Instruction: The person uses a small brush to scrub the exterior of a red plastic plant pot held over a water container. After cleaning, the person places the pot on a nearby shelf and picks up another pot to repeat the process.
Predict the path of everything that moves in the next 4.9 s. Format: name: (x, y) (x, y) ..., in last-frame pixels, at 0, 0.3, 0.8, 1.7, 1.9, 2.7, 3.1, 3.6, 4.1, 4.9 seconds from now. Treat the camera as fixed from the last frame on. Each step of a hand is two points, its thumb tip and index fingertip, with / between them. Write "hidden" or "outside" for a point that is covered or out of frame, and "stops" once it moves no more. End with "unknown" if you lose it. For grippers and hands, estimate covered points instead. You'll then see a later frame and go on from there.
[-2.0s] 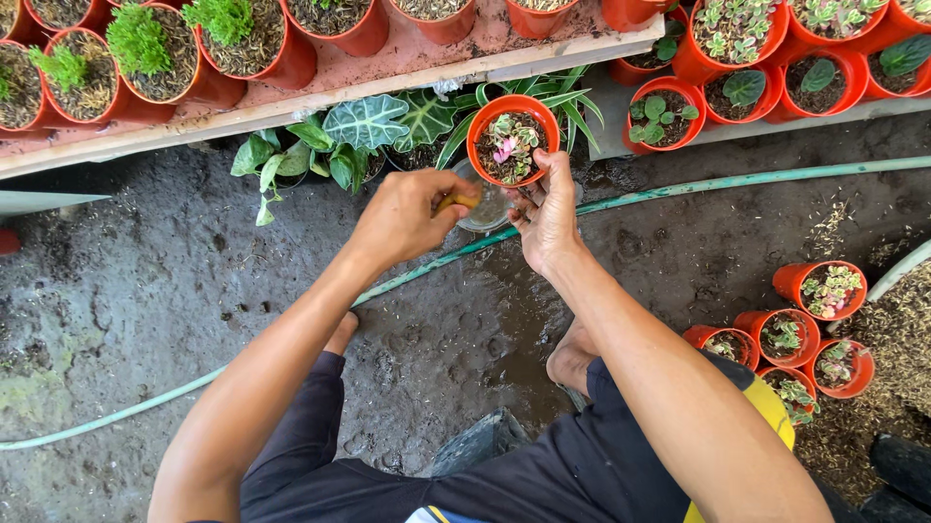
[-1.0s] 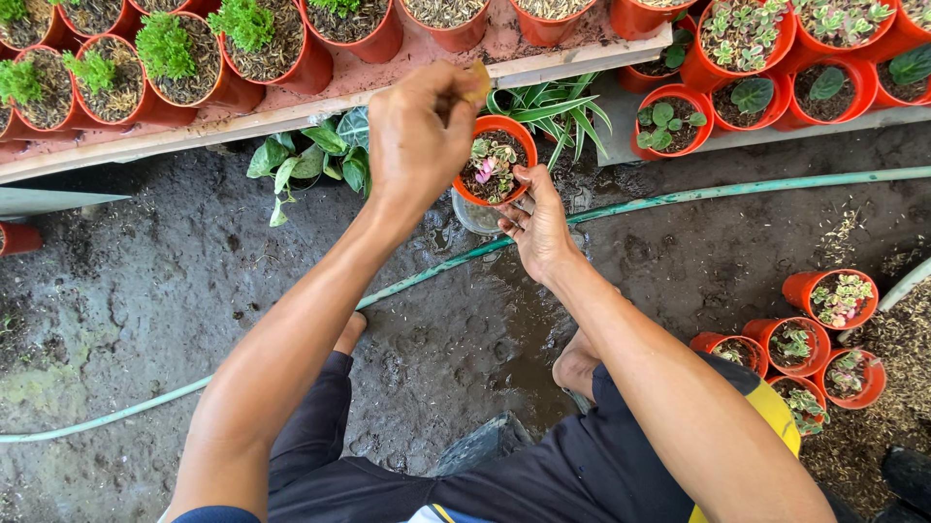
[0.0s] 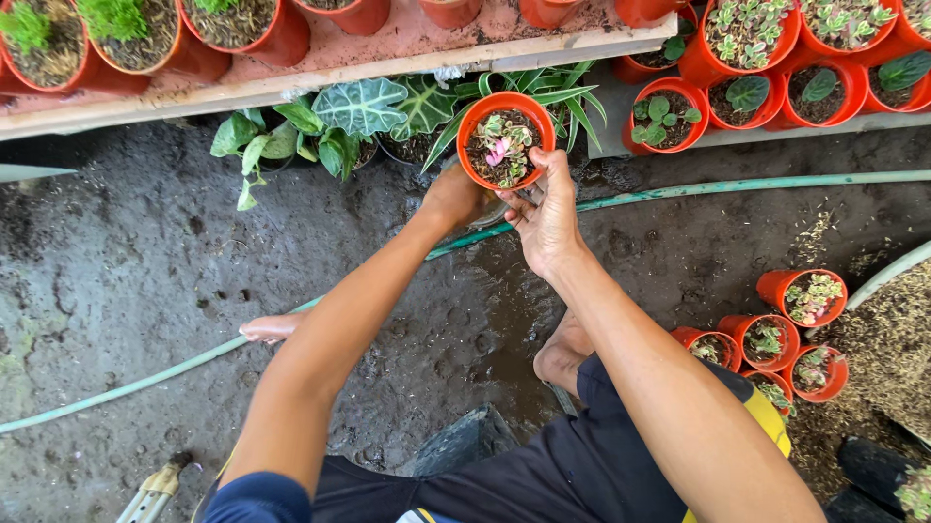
red plastic pot with pink and green succulent: (505, 141) (513, 137) (512, 161) (494, 147) (508, 132) (528, 115) (522, 118) (511, 122) stops
small yellow scrubbing sponge: (458, 188) (452, 178) (523, 142) (426, 53) (436, 154) (467, 150) (488, 163) (471, 186) (448, 124) (465, 182)
left hand: (496, 195)/(489, 185) (450, 186)/(461, 165) (510, 135)/(529, 126) (427, 64)/(430, 42) (439, 158)/(447, 144) (462, 164)/(461, 144) (480, 182)/(482, 168) (456, 192)/(472, 175) (454, 140)/(444, 122) (456, 189)/(463, 181)
right hand: (544, 153)/(517, 160) (547, 149)/(519, 158) (529, 162)/(508, 165) (531, 157)/(506, 164) (551, 140)/(514, 157) (574, 111)/(529, 149) (565, 118)/(520, 152) (553, 117)/(512, 153) stops

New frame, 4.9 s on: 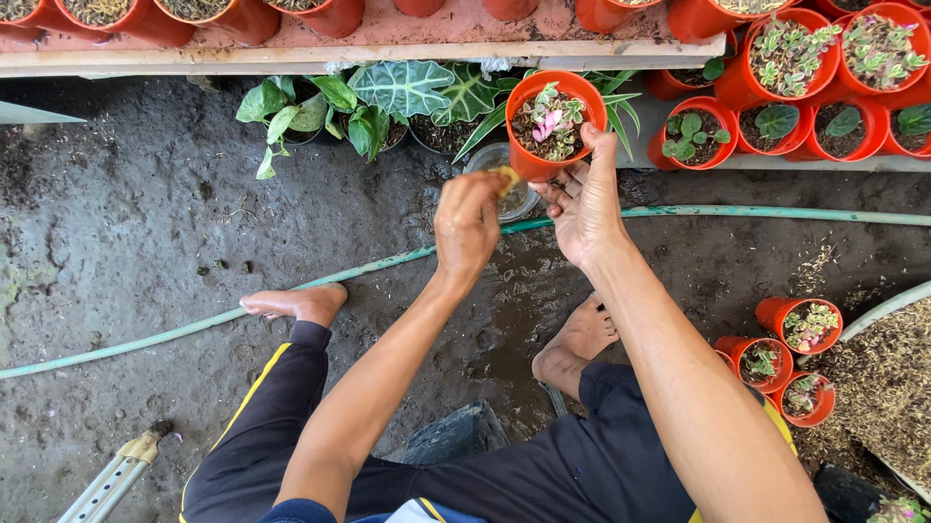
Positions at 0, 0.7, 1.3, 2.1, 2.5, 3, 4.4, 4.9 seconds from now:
red plastic pot with pink and green succulent: (554, 123) (538, 126) (535, 135) (562, 119) stops
small yellow scrubbing sponge: (503, 180) (481, 143) (483, 138) (505, 173) (506, 164) (507, 154) (493, 141) (573, 165)
left hand: (493, 186)/(502, 179) (492, 162)/(479, 147) (491, 154)/(482, 139) (494, 186)/(502, 173) (515, 185)/(512, 174) (506, 170)/(503, 146) (501, 161)/(491, 139) (560, 183)/(571, 170)
right hand: (598, 131)/(550, 159) (556, 148)/(534, 147) (587, 133)/(554, 136) (606, 136)/(579, 131) (610, 135)/(578, 137) (611, 136)/(572, 139) (594, 141)/(570, 141) (593, 136)/(560, 142)

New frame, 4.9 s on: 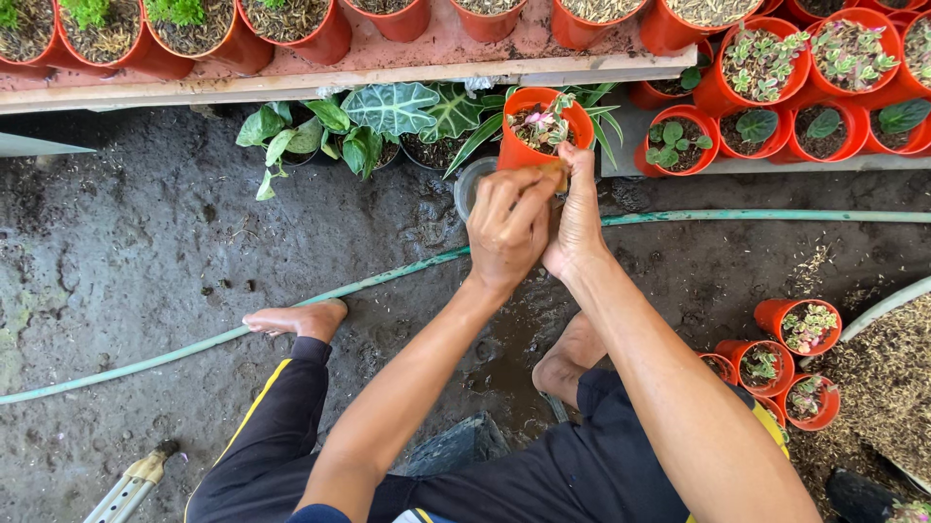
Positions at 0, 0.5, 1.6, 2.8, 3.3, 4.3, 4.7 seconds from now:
red plastic pot with pink and green succulent: (544, 134) (544, 128) (523, 133) (539, 136) (539, 135) (537, 123) (519, 132)
small yellow scrubbing sponge: (554, 173) (493, 188) (501, 169) hidden (483, 158) (467, 154) (464, 137)
left hand: (543, 190)/(552, 178) (485, 192)/(484, 180) (504, 182)/(494, 167) (502, 194)/(502, 188) (487, 168)/(478, 151) (477, 170)/(468, 155) (475, 150)/(467, 138)
right hand: (573, 145)/(544, 152) (566, 150)/(562, 144) (560, 148)/(539, 141) (574, 153)/(574, 148) (569, 144)/(559, 147) (555, 152)/(558, 131) (575, 139)/(539, 132)

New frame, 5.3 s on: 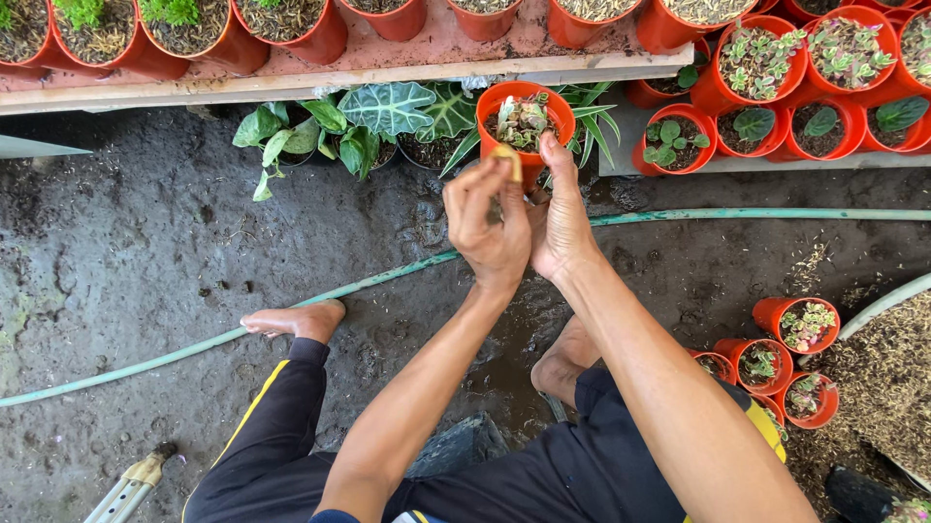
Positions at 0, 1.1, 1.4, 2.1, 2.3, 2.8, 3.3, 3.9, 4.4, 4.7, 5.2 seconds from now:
red plastic pot with pink and green succulent: (524, 131) (541, 130) (544, 132) (546, 129) (535, 129) (520, 135) (526, 131) (533, 127) (540, 133) (534, 136) (525, 131)
small yellow scrubbing sponge: (508, 161) (491, 171) (487, 173) (504, 187) (474, 158) (467, 134) (537, 178) (503, 184) (481, 188) (490, 149) (538, 188)
left hand: (515, 175)/(505, 162) (500, 190)/(498, 193) (480, 179)/(482, 161) (493, 198)/(502, 189) (476, 176)/(468, 163) (474, 154)/(465, 138) (522, 203)/(533, 189) (509, 195)/(505, 196) (485, 182)/(489, 172) (501, 167)/(489, 149) (521, 216)/(533, 197)
right hand: (553, 146)/(531, 141) (567, 149)/(555, 137) (563, 146)/(553, 142) (561, 144)/(563, 134) (549, 149)/(550, 129) (562, 139)/(536, 137) (566, 141)/(523, 139) (570, 145)/(550, 136) (577, 144)/(554, 141) (561, 148)/(538, 136) (555, 149)/(526, 137)

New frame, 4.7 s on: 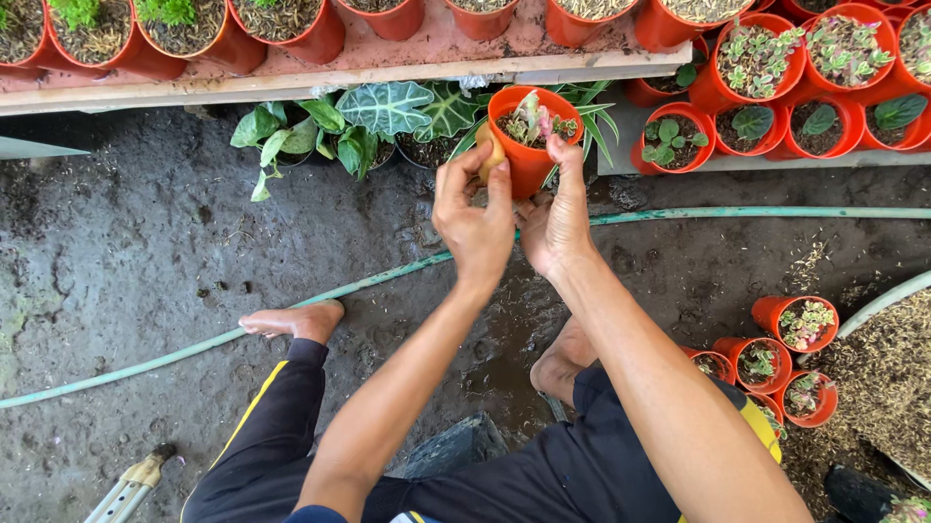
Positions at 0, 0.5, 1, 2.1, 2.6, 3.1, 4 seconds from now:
red plastic pot with pink and green succulent: (532, 137) (523, 132) (520, 133) (519, 149) (500, 163) (500, 158) (484, 168)
small yellow scrubbing sponge: (489, 150) (536, 188) hidden (485, 130) (525, 123) (481, 97) hidden
left hand: (500, 167)/(488, 149) (519, 216)/(532, 198) (499, 194)/(493, 182) (495, 126)/(499, 110) (516, 98)/(536, 100) (465, 99)/(480, 92) (444, 143)/(445, 143)
right hand: (559, 148)/(537, 137) (553, 149)/(524, 137) (546, 161)/(555, 132) (551, 173)/(542, 134) (537, 178)/(525, 135) (541, 175)/(528, 138) (523, 176)/(513, 143)

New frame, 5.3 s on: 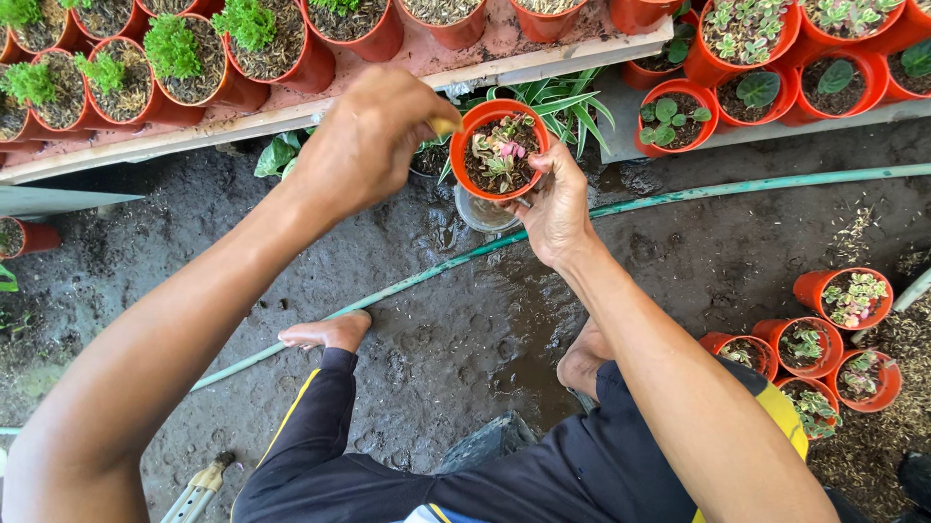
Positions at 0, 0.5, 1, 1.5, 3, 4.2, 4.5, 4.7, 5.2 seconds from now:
red plastic pot with pink and green succulent: (499, 150) (507, 146) (511, 133) (488, 143) (507, 148) (526, 146) (523, 151) (516, 157) (511, 149)
small yellow scrubbing sponge: (441, 126) (473, 175) (455, 159) (445, 158) (426, 178) (493, 186) (539, 135) (512, 112) (424, 150)
left hand: (424, 124)/(444, 117) (451, 194)/(463, 176) (450, 172)/(457, 163) (437, 165)/(445, 150) (429, 189)/(432, 175) (496, 194)/(512, 155) (525, 145)/(542, 124) (496, 120)/(514, 102) (426, 155)/(434, 141)
right hand: (540, 152)/(522, 129) (539, 166)/(546, 126) (540, 165)/(550, 119) (532, 141)/(515, 111) (550, 140)/(550, 125) (572, 141)/(544, 142) (551, 156)/(525, 148) (538, 152)/(525, 145) (549, 141)/(535, 136)

